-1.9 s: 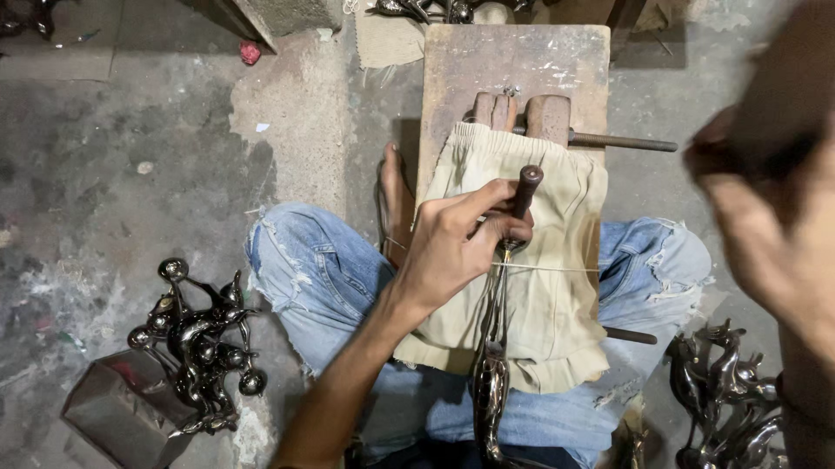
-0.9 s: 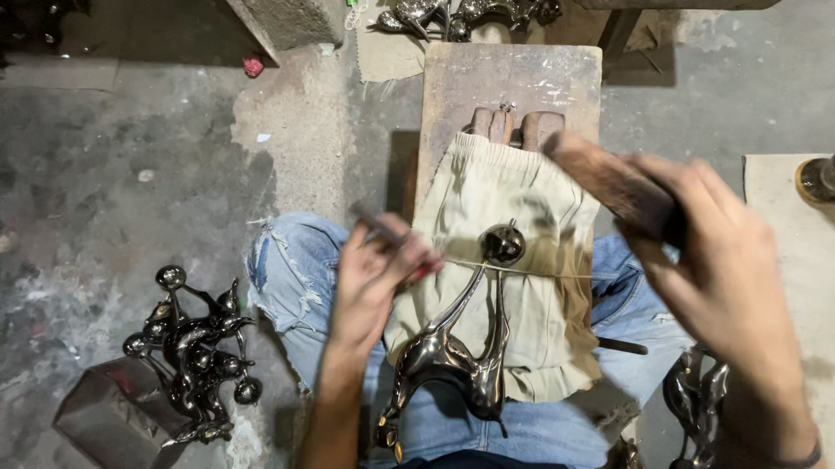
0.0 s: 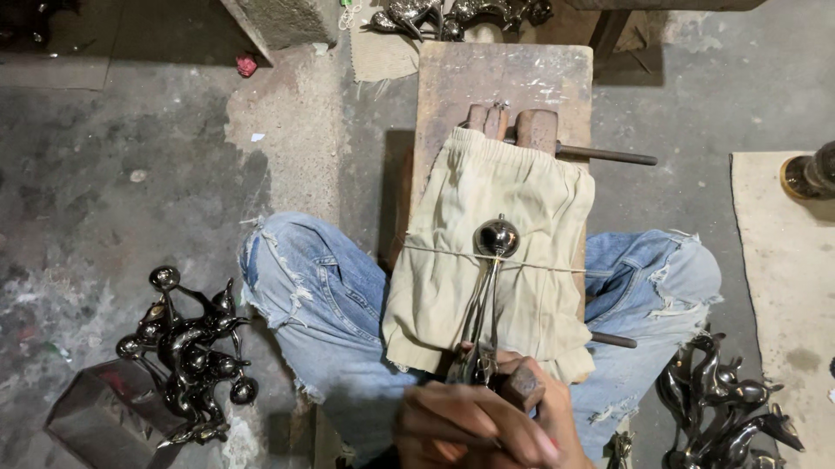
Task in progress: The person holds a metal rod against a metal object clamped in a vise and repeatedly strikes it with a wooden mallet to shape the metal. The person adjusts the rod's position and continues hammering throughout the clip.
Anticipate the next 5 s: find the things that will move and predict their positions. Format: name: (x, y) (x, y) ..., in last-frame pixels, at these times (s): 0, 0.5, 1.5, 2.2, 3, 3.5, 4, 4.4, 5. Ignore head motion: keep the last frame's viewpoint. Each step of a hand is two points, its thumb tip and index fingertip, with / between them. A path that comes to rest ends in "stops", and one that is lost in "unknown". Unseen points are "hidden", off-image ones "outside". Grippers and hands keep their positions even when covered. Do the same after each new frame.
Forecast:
dark metal rod with red-taped tip: (457, 434) (454, 247) (527, 216) (460, 223) (464, 240) (461, 248) (490, 218) (560, 262) (562, 268)
wooden mallet stick: (522, 393) (740, 343) (635, 195) (730, 240) (574, 174) (606, 186) (751, 250) (722, 342) (694, 330)
left hand: (507, 459)/(490, 417) (473, 259)/(474, 233) (508, 227)/(535, 197) (476, 236)/(477, 227) (471, 250)/(483, 239) (467, 246)/(474, 241) (488, 228)/(504, 213) (514, 239)/(595, 242) (527, 246)/(591, 255)
right hand: (508, 387)/(491, 358) (676, 321)/(704, 322) (669, 205)/(658, 167) (687, 233)/(704, 224) (585, 170)/(495, 146) (593, 189)/(485, 157) (687, 269)/(739, 243) (656, 331)/(709, 328) (624, 346)/(702, 319)

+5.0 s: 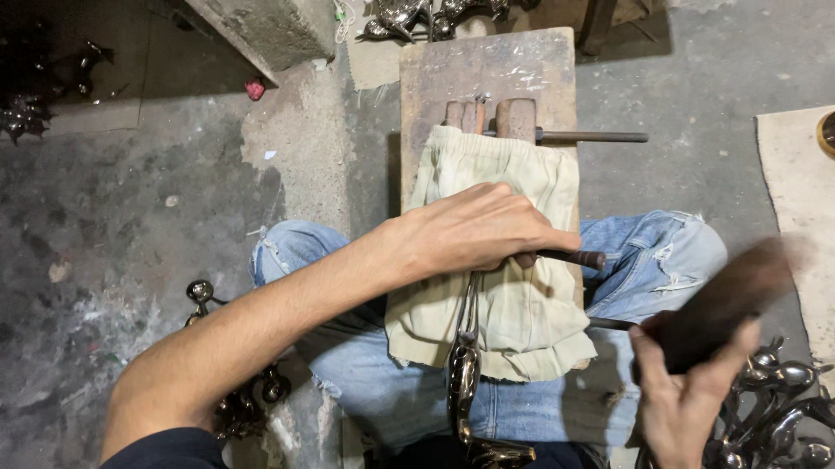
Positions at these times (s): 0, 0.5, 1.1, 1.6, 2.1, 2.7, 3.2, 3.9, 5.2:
dark metal rod with red-taped tip: (562, 255) (561, 255) (560, 235) (564, 200) (570, 204) (570, 208) (578, 236) (575, 218) (539, 212)
wooden mallet stick: (715, 310) (730, 319) (663, 325) (756, 313) (707, 220) (712, 239) (671, 291) (707, 276) (671, 196)
left hand: (525, 236)/(590, 240) (522, 232)/(581, 235) (533, 222)/(594, 229) (543, 229)/(570, 189) (543, 225)/(585, 193) (536, 228)/(586, 197) (551, 247)/(592, 227) (552, 238)/(589, 204) (494, 217)/(534, 213)
right hand: (642, 331)/(723, 298) (660, 336)/(762, 303) (638, 349)/(709, 298) (684, 327)/(768, 299) (662, 276)/(699, 213) (663, 304)/(697, 223) (646, 323)/(712, 266) (661, 325)/(728, 257) (704, 239)/(698, 183)

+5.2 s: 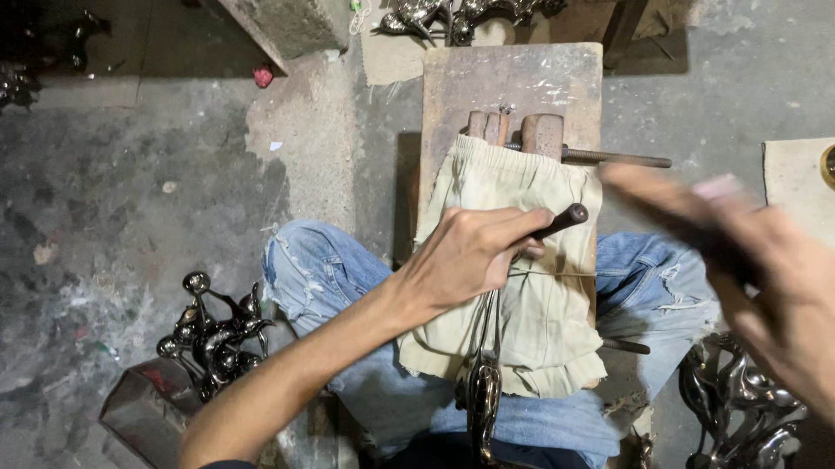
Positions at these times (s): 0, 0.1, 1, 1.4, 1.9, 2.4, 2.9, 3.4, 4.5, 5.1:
dark metal rod with red-taped tip: (553, 227) (555, 231) (589, 263) (520, 212) (461, 185) (531, 215) (549, 242) (575, 243) (549, 225) (530, 237)
wooden mallet stick: (685, 219) (793, 187) (700, 327) (638, 342) (658, 345) (647, 326) (668, 302) (696, 257) (648, 211) (634, 212)
left hand: (508, 229)/(549, 227) (509, 233)/(549, 228) (561, 257)/(596, 259) (494, 215)/(532, 198) (471, 213)/(476, 199) (527, 244)/(538, 222) (524, 253)/(557, 232) (545, 263)/(586, 232) (521, 238)/(557, 223) (503, 251)/(528, 228)
right hand: (713, 263)/(714, 209) (724, 267)/(723, 208) (662, 333)/(724, 287) (606, 369)/(674, 325) (604, 369)/(631, 346) (598, 351)/(632, 317) (611, 321)/(638, 298) (669, 287)/(716, 240) (691, 238)/(685, 180) (691, 226)/(670, 166)

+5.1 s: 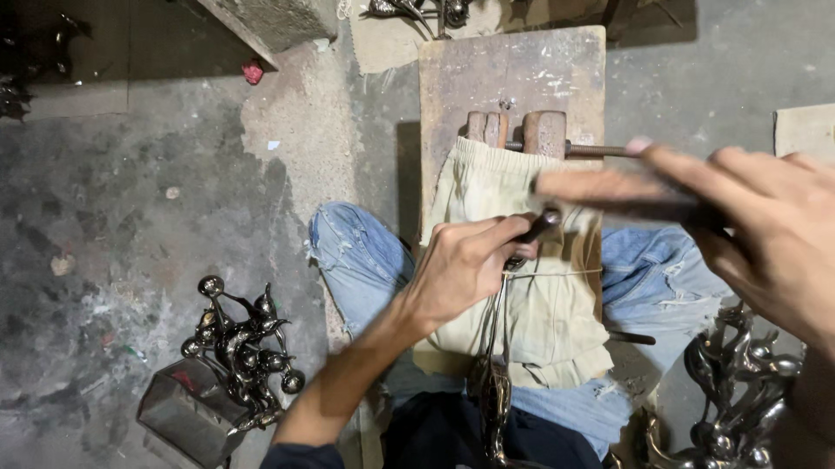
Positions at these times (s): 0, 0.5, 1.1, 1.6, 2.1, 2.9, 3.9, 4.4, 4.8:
dark metal rod with red-taped tip: (535, 231) (536, 232) (565, 253) (558, 215) (566, 229) (535, 210) (496, 223) (517, 220) (527, 224)
wooden mallet stick: (639, 198) (690, 203) (660, 252) (733, 212) (755, 195) (730, 94) (606, 111) (621, 145) (654, 192)
left hand: (509, 245)/(532, 222) (519, 246)/(540, 225) (533, 250)/(565, 255) (538, 219)/(571, 209) (539, 236)/(572, 233) (522, 227)/(543, 205) (495, 232)/(503, 221) (505, 230)/(519, 214) (501, 234)/(531, 213)
right hand: (697, 211)/(676, 151) (669, 234)/(688, 160) (683, 258)/(699, 239) (682, 247)/(733, 193) (683, 240)/(688, 181) (676, 176)/(660, 124) (639, 147)/(622, 74) (644, 182)/(649, 114) (671, 208)/(667, 134)

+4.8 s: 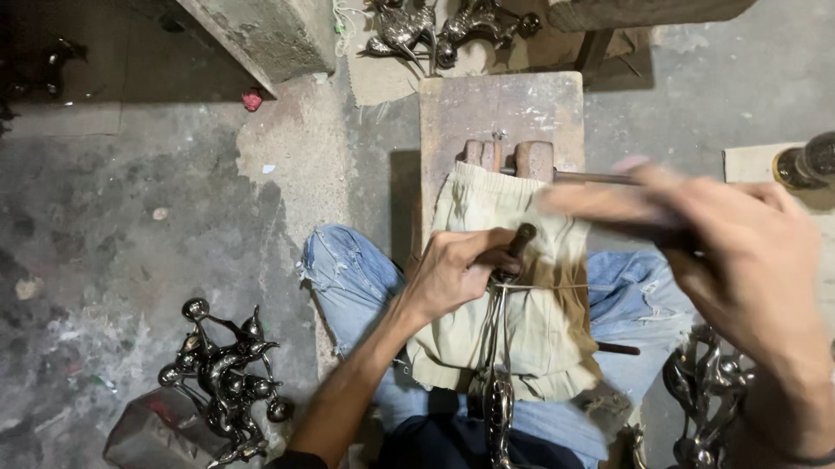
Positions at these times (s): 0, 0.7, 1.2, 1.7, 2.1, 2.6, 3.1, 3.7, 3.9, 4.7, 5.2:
dark metal rod with red-taped tip: (517, 246) (526, 248) (538, 231) (514, 233) (493, 233) (479, 236) (483, 238) (495, 253) (492, 252) (454, 215) (495, 223)
wooden mallet stick: (633, 215) (619, 255) (771, 190) (689, 134) (581, 135) (522, 146) (523, 143) (626, 227) (636, 238) (558, 455) (696, 310)
shiny metal deer figurine on a ball: (498, 390) (498, 390) (498, 390) (498, 390) (498, 390) (498, 390) (498, 390) (498, 390) (498, 390) (482, 385) (481, 382)
left hand: (492, 256)/(520, 235) (502, 251)/(528, 250) (514, 232)/(543, 220) (500, 238)/(519, 230) (493, 238)/(503, 232) (484, 243)/(488, 240) (487, 243)/(494, 237) (491, 262)/(509, 255) (477, 257)/(497, 256) (470, 227)/(468, 218) (504, 245)/(510, 225)
right hand: (647, 230)/(641, 164) (660, 290)/(652, 230) (690, 229)/(779, 160) (628, 207)/(631, 151) (605, 174)/(583, 109) (571, 158)/(521, 120) (570, 188)/(534, 112) (640, 237)/(589, 180) (660, 239)/(595, 194) outside/(534, 452) (649, 327)/(671, 320)

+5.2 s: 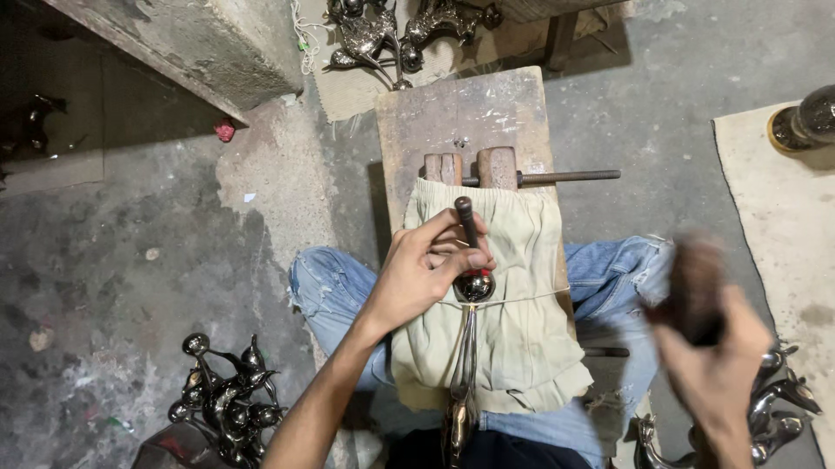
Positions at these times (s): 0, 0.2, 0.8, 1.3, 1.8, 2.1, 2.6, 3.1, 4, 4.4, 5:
dark metal rod with red-taped tip: (470, 232) (478, 231) (491, 236) (503, 232) (521, 238) (533, 243) (523, 238) (539, 243) (495, 246) (472, 243) (479, 239)
wooden mallet stick: (695, 293) (725, 291) (642, 117) (590, 199) (619, 203) (672, 171) (642, 219) (608, 218) (582, 200) (583, 161) (536, 123)
left hand: (481, 254)/(485, 232) (490, 253)/(486, 231) (481, 255)/(490, 226) (497, 252)/(502, 234) (504, 259)/(521, 233) (503, 264)/(529, 233) (517, 259)/(528, 234) (527, 264)/(549, 232) (482, 268)/(489, 240) (483, 261)/(472, 252) (472, 262)/(478, 241)
right hand: (648, 315)/(670, 306) (675, 272)/(685, 282) (612, 184)/(633, 144) (606, 211)/(603, 179) (608, 240)/(612, 177) (624, 238)/(652, 174) (624, 259)/(645, 208) (608, 247)/(620, 188) (620, 199)/(596, 142) (605, 202)/(596, 134) (587, 181)/(562, 127)

